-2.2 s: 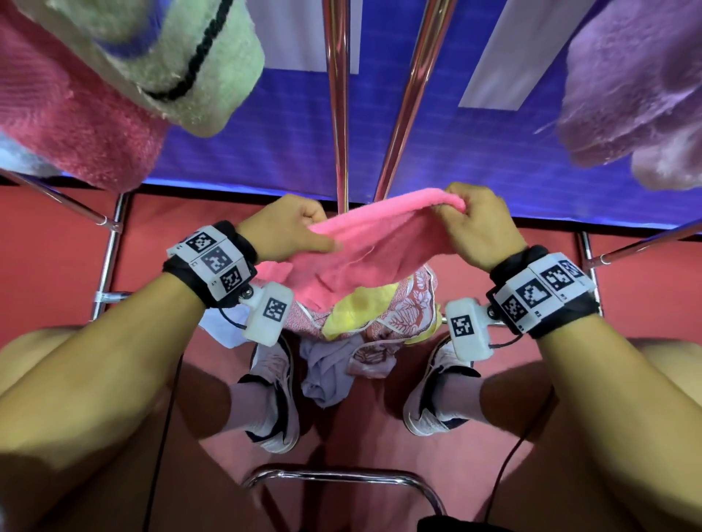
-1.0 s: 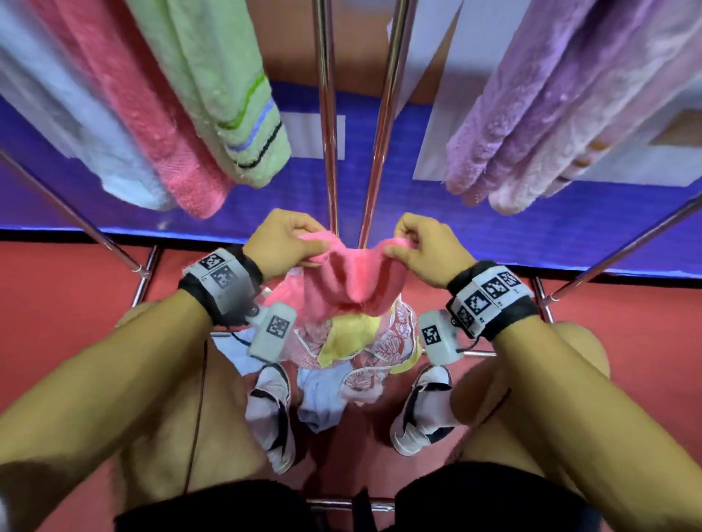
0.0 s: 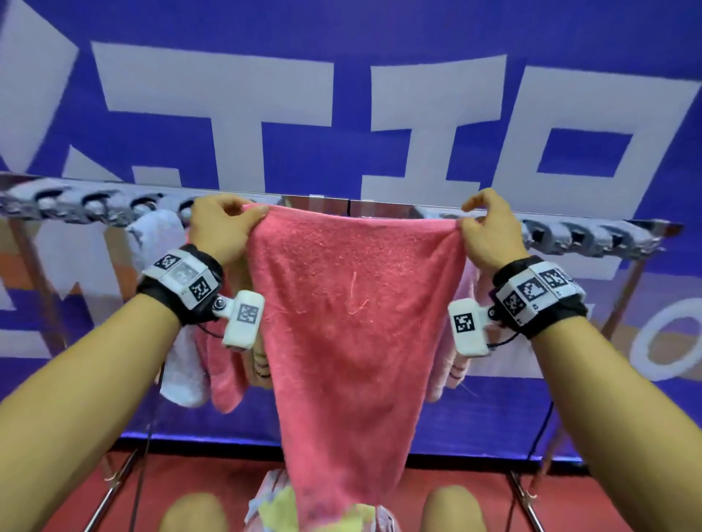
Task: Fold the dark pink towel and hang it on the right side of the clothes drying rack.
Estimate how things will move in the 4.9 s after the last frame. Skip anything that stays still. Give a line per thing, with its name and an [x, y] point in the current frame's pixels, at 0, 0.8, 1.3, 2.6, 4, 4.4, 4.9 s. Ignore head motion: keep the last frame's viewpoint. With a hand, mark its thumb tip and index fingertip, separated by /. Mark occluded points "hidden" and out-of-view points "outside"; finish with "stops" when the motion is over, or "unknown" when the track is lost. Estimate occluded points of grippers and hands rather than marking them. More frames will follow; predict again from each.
dark pink towel: [351, 340] [340, 352] [333, 356] [341, 343] [324, 326] [316, 343] [333, 324]
left hand: [266, 205]/[261, 209] [351, 234]/[353, 224] [344, 246]/[349, 242] [346, 248]/[344, 245] [287, 213]/[293, 213] [288, 213]/[293, 212] [286, 203]/[288, 202]
right hand: [466, 222]/[463, 211] [368, 237]/[360, 244] [347, 252]/[348, 259] [338, 245]/[350, 263] [360, 254]/[373, 264] [382, 247]/[390, 250] [384, 223]/[394, 200]

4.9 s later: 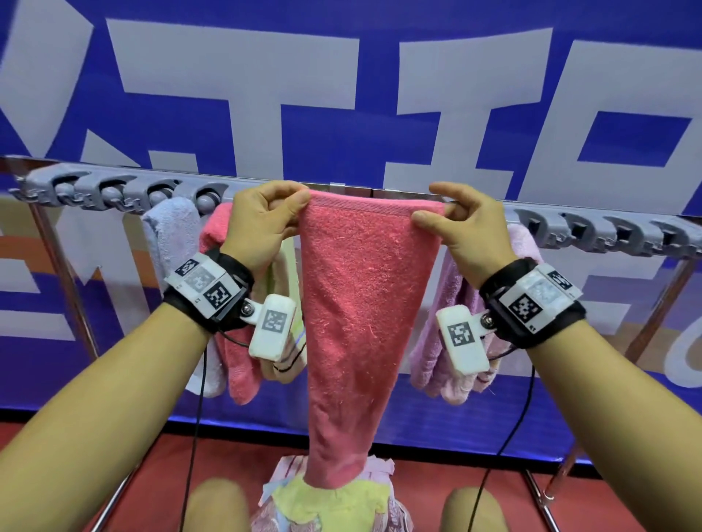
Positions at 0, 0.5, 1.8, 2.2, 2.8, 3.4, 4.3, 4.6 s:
dark pink towel: [354, 324] [355, 328] [350, 366] [353, 369] [348, 372] [345, 342] [370, 338] [364, 334]
left hand: [307, 193]/[309, 192] [316, 197]/[319, 198] [370, 225]/[371, 228] [368, 225]/[375, 222] [380, 247]/[378, 228] [354, 222]/[354, 207] [394, 286]/[394, 278] [375, 262]/[373, 298]
right hand: [412, 216]/[424, 191] [432, 216]/[436, 208] [377, 235]/[373, 234] [378, 230]/[375, 230] [372, 230]/[377, 235] [389, 223]/[386, 217] [404, 166]/[410, 175] [429, 163]/[436, 169]

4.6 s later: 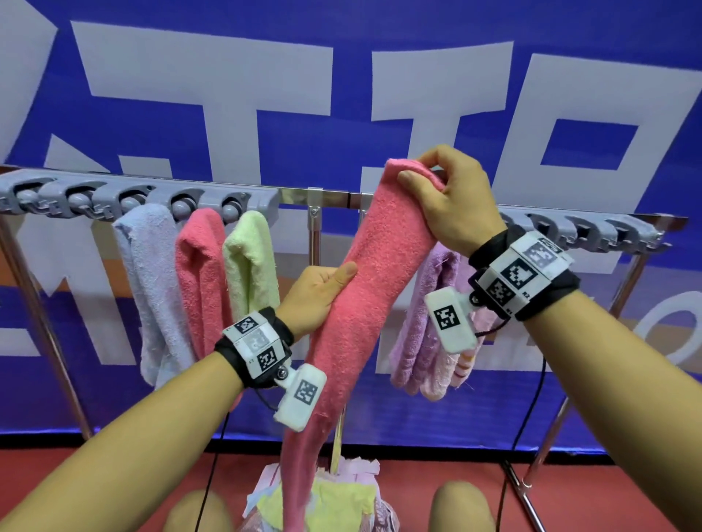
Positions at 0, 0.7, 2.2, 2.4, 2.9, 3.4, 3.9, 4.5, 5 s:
dark pink towel: [346, 335] [326, 323] [339, 336] [353, 326] [398, 324] [506, 332] [528, 297] [522, 298] [522, 317]
left hand: [354, 264]/[353, 300] [368, 257]/[370, 278] [376, 276]/[368, 301] [370, 275]/[352, 307] [422, 254]/[415, 294] [520, 253]/[529, 276] [534, 225]/[545, 212] [520, 230]/[547, 233] [528, 238]/[546, 220]
right hand: [402, 168]/[410, 174] [438, 247]/[443, 251] [363, 301]/[342, 294] [361, 285]/[350, 296] [412, 288]/[408, 290] [539, 256]/[540, 254] [576, 232]/[592, 229] [543, 243]/[543, 241] [567, 259]/[550, 238]

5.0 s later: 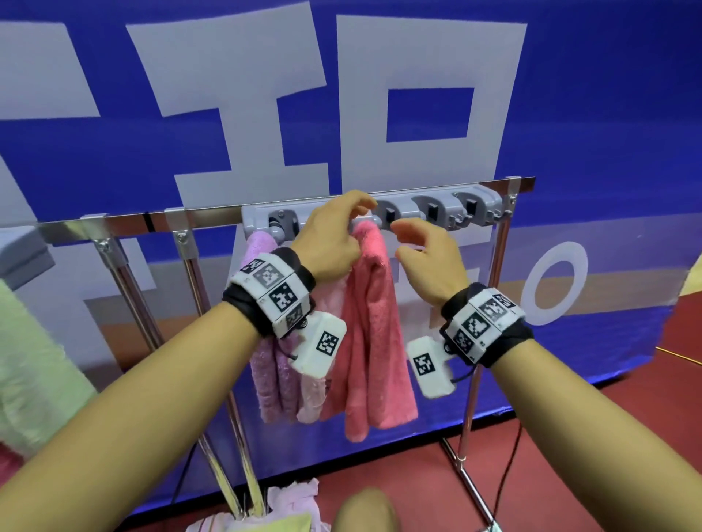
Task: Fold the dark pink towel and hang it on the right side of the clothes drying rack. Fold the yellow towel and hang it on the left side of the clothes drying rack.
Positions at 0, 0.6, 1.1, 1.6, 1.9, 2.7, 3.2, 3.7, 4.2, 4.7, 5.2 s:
dark pink towel: [373, 324] [379, 313] [385, 329] [391, 315] [392, 329] [384, 297] [314, 419] stops
yellow towel: [280, 525] [280, 525] [280, 525] [280, 525] [280, 525] [280, 525] [280, 525] [280, 525] [280, 525] [280, 525] outside
left hand: [356, 234]/[373, 209] [388, 232]/[394, 237] [397, 264]/[385, 273] [369, 296]/[345, 238] [381, 294]/[351, 240] [397, 357]/[372, 289] [337, 449]/[339, 373] [187, 521]/[189, 452] [177, 518]/[172, 480] [202, 492]/[196, 483] [203, 478]/[196, 477]
right hand: [399, 251]/[386, 228] [390, 270]/[368, 224] [389, 286]/[373, 238] [406, 273]/[392, 266] [390, 291]/[384, 273] [394, 332]/[388, 306] [336, 409]/[311, 349] [218, 501]/[222, 441] outside/[203, 522] outside outside

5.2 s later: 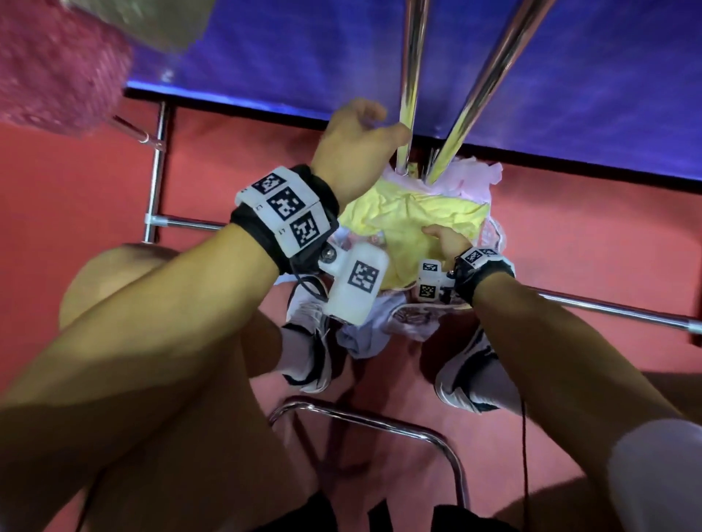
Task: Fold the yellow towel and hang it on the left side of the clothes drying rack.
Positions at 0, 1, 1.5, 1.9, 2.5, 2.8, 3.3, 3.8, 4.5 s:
yellow towel: [408, 228] [459, 267] [434, 173] [417, 186] [444, 205] [427, 195] [433, 248] [408, 238] [408, 234]
left hand: [402, 127]/[387, 119] [440, 262]/[458, 241] [468, 145]/[462, 153] [417, 87]/[402, 90] [433, 195]/[417, 171] [419, 161]/[408, 145] [440, 246]/[480, 189] [457, 185]/[463, 198] [446, 195]/[425, 195]
right hand: [423, 229]/[424, 235] [471, 255]/[480, 230] [450, 240]/[453, 210] [451, 217]/[458, 194] [438, 241]/[464, 131] [453, 219]/[466, 158] [502, 159]/[512, 145] [496, 211]/[472, 156] [498, 163]/[500, 180]

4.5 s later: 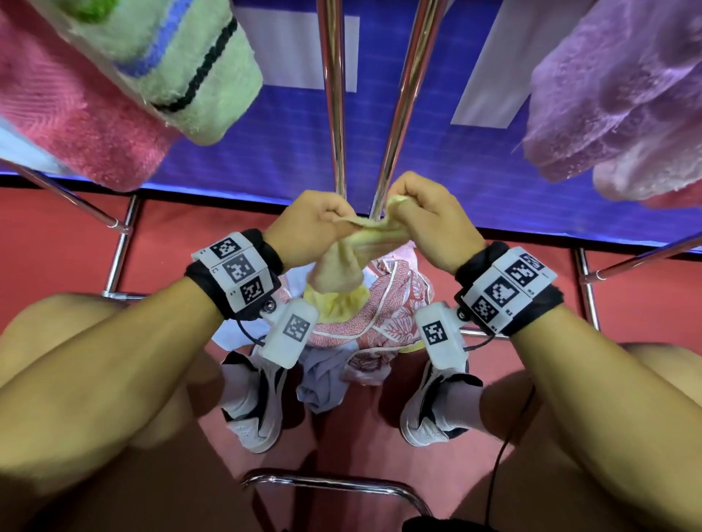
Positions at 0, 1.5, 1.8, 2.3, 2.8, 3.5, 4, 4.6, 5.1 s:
yellow towel: [346, 263] [363, 250] [364, 253] [353, 287] [377, 306] hidden hidden hidden hidden
left hand: [364, 228]/[352, 231] [318, 242]/[322, 228] [290, 223]/[297, 230] [278, 245]/[290, 236] [218, 54]/[266, 36] unknown
right hand: [387, 203]/[391, 213] [412, 204]/[433, 217] [432, 212]/[456, 224] [463, 274]/[451, 264] outside unknown

